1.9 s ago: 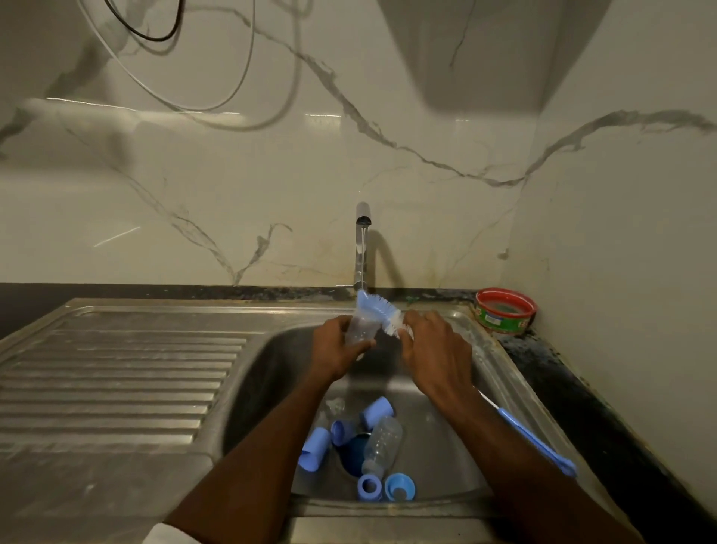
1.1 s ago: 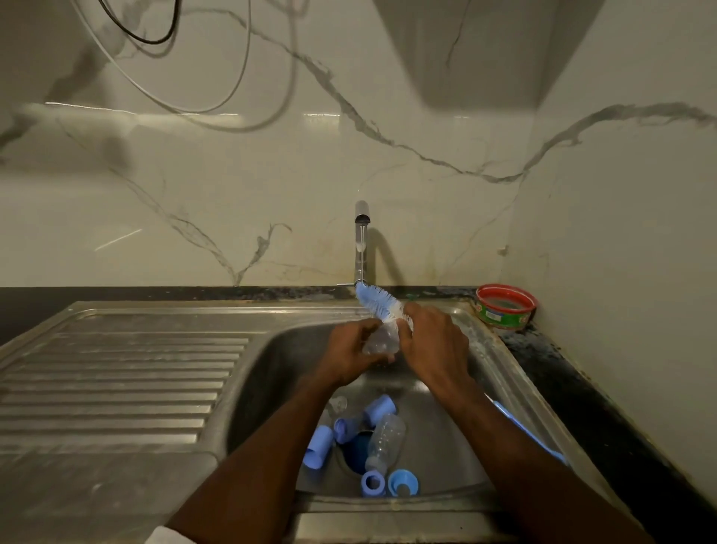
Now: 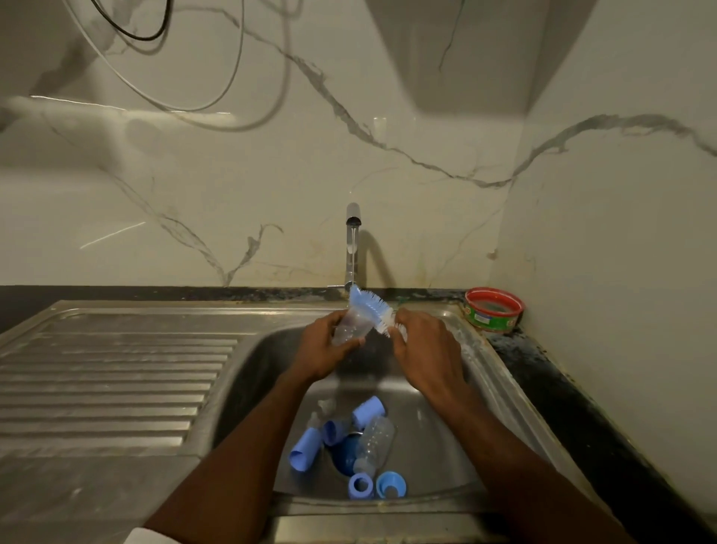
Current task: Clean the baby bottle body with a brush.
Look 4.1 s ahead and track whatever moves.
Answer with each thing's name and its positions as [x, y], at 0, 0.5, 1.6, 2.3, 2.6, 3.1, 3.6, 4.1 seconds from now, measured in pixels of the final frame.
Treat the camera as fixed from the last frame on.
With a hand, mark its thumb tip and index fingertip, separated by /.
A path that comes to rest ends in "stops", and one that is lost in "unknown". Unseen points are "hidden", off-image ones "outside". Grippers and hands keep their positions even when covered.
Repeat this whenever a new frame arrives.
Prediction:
small clear baby bottle body: [352, 326] [360, 331] [363, 322] [374, 321] [365, 323] [366, 324] [364, 329] [357, 331]
blue and white bottle brush: [383, 317] [384, 315] [398, 306] [378, 309] [381, 314] [377, 318] [394, 312] [385, 321]
left hand: [363, 339]/[350, 311] [373, 343]/[363, 317] [371, 328]/[364, 317] [363, 327]/[371, 313] [362, 330]/[368, 324] [363, 333]/[362, 318] stops
right hand: [393, 327]/[396, 321] [392, 326]/[394, 319] [405, 312]/[413, 304] [398, 320]/[399, 313] [394, 327]/[394, 319] [391, 329]/[391, 322] [408, 316]/[410, 304] [395, 330]/[396, 321]

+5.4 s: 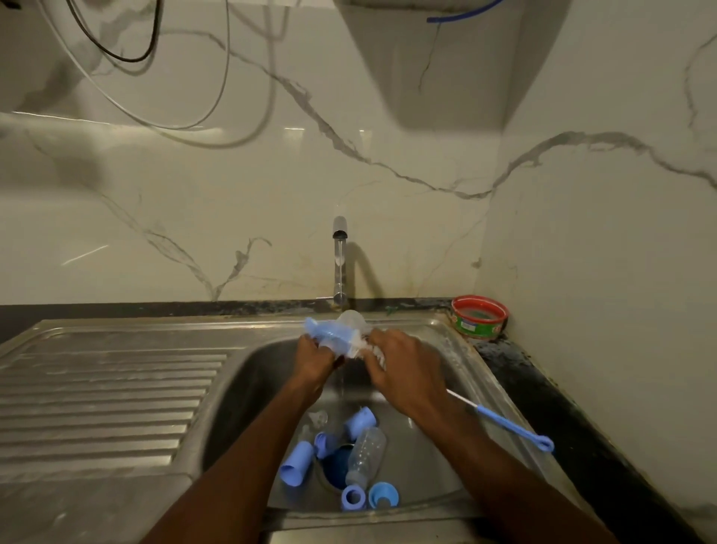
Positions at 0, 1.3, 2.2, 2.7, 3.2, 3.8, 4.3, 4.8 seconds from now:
small clear baby bottle body: [346, 329] [347, 337] [356, 336] [356, 341] [352, 344] [351, 336] [357, 361] [351, 345]
blue and white bottle brush: [354, 342] [379, 322] [385, 320] [389, 324] [374, 333] [399, 318] [359, 327] [359, 324]
left hand: [335, 344]/[333, 338] [345, 339]/[342, 326] [349, 342]/[352, 338] [344, 351]/[336, 326] [343, 335]/[355, 331] [354, 329]/[343, 318] [372, 350]/[366, 346] [367, 350]/[352, 347]
right hand: [367, 346]/[367, 333] [388, 328]/[391, 317] [393, 326]/[400, 322] [397, 328]/[403, 324] [381, 337]/[387, 326] [405, 325]/[415, 312] [373, 338]/[374, 325] [369, 333]/[370, 321]

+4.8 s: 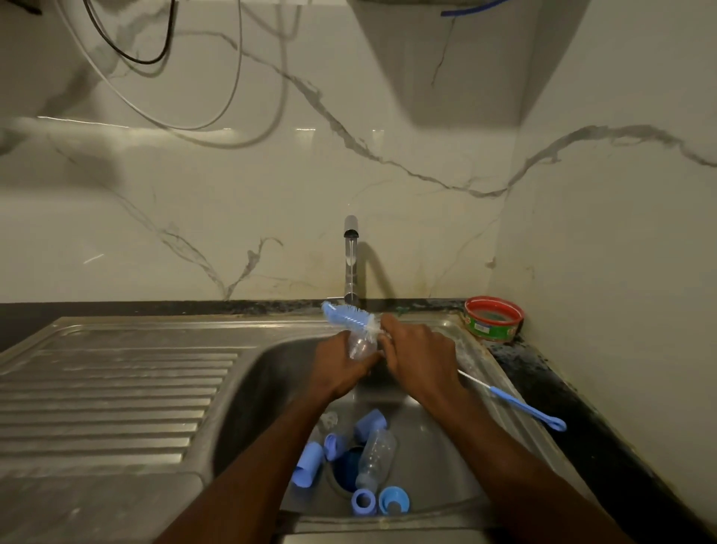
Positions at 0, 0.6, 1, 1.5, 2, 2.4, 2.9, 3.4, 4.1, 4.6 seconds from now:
small clear baby bottle body: [362, 345] [355, 344] [369, 347] [377, 357] [376, 359] [352, 350] [351, 350] [351, 353] [365, 357] [359, 360]
blue and white bottle brush: [371, 324] [375, 329] [379, 326] [381, 332] [384, 336] [379, 340] [381, 341] [379, 343] [386, 346] [382, 351]
left hand: [378, 351]/[363, 347] [363, 349]/[354, 340] [374, 356]/[364, 338] [382, 369]/[372, 347] [381, 367]/[372, 342] [362, 351]/[350, 340] [359, 354]/[343, 340] [358, 354]/[343, 338] [375, 366]/[368, 347] [372, 371]/[352, 341]
right hand: [381, 334]/[382, 321] [385, 339]/[387, 322] [388, 338]/[393, 322] [385, 343]/[391, 329] [393, 342]/[400, 333] [387, 349]/[391, 333] [389, 347]/[394, 332] [387, 349]/[389, 333] [392, 353]/[396, 340] [392, 362]/[395, 348]

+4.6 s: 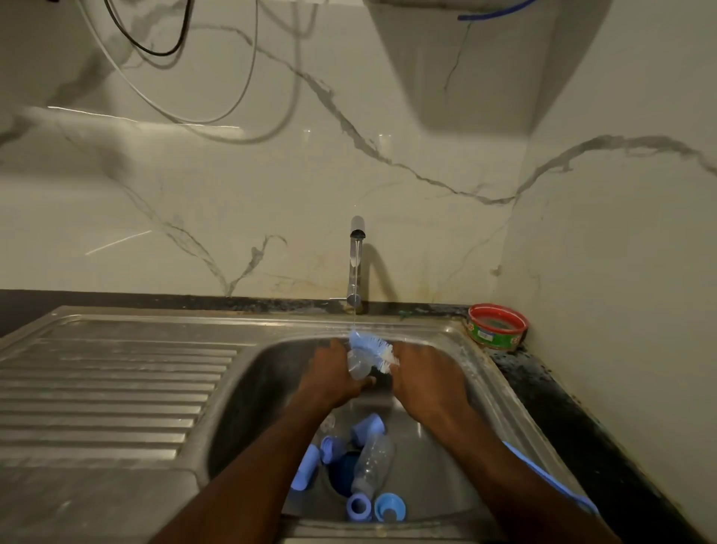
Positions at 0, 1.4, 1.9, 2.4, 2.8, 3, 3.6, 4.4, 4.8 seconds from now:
small clear baby bottle body: [360, 362] [364, 349] [367, 344] [358, 340] [362, 348] [371, 355] [375, 354] [363, 343] [365, 344]
blue and white bottle brush: [384, 354] [408, 329] [401, 335] [402, 333] [401, 336] [393, 336] [399, 342] [388, 351] [392, 351]
left hand: [372, 374]/[354, 343] [378, 363]/[361, 331] [376, 356]/[372, 327] [370, 350]/[366, 323] [375, 356]/[368, 332] [388, 361]/[372, 336] [393, 364]/[369, 344] [377, 355]/[355, 341] [387, 353]/[358, 344]
right hand: [394, 366]/[397, 352] [416, 328]/[421, 324] [404, 330]/[409, 337] [408, 325]/[410, 329] [407, 332]/[411, 337] [401, 338]/[404, 341] [404, 341]/[396, 347] [387, 342]/[379, 352] [391, 339]/[381, 351]

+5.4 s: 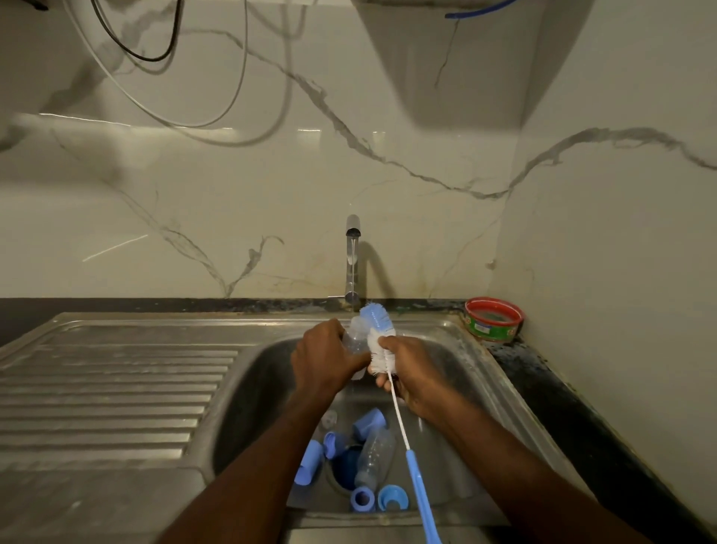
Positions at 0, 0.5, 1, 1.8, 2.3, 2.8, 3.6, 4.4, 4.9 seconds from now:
small clear baby bottle body: [356, 340] [357, 347] [365, 352] [360, 340] [362, 334] [361, 355] [353, 350] stops
blue and white bottle brush: [382, 350] [383, 349] [391, 346] [386, 320] [403, 324] [382, 330] [422, 334] [423, 336] [429, 354]
left hand: [376, 349]/[347, 344] [380, 354]/[352, 346] [386, 360]/[363, 341] [374, 351]/[359, 315] [373, 345]/[367, 318] [373, 346]/[366, 335] [338, 357]/[356, 329] [361, 360]/[348, 335] [337, 355]/[361, 329]
right hand: [382, 340]/[372, 349] [383, 339]/[374, 348] [385, 329]/[377, 337] [391, 317]/[392, 312] [409, 322]/[412, 316] [391, 332]/[392, 318] [429, 336]/[435, 325] [428, 336]/[437, 325] [420, 349]/[433, 349]

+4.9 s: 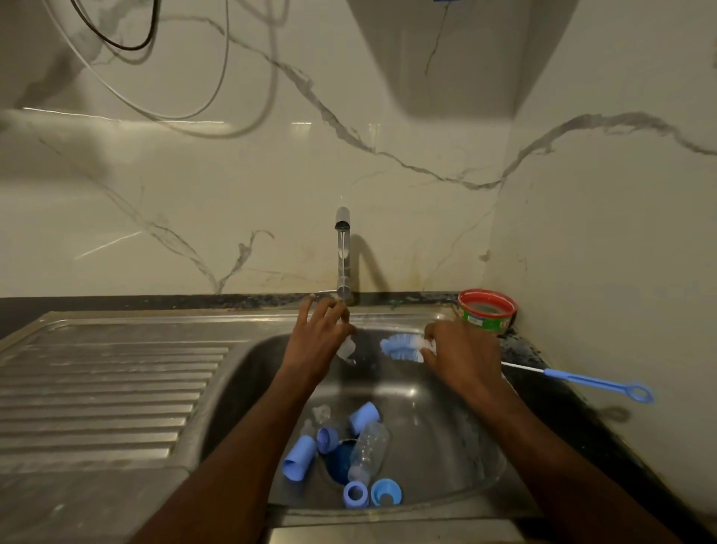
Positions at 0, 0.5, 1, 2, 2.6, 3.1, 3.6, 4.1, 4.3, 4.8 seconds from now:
small clear baby bottle body: [344, 344] [332, 330] [349, 332] [363, 349] [372, 332] [371, 337] [364, 357] [352, 348] [357, 352] [372, 337]
blue and white bottle brush: [421, 348] [406, 332] [396, 340] [396, 347] [402, 331] [395, 341] [389, 351] [383, 348] [375, 353] [394, 336]
left hand: [329, 350]/[353, 323] [338, 344]/[331, 309] [353, 348]/[354, 312] [380, 364]/[375, 327] [378, 358]/[374, 314] [379, 370]/[371, 313] [377, 371]/[373, 335] [365, 360]/[357, 332] [368, 364]/[366, 332] [378, 371]/[371, 310]
right hand: [412, 343]/[425, 343] [407, 335]/[413, 322] [396, 337]/[399, 325] [393, 343]/[399, 329] [401, 327]/[408, 319] unknown

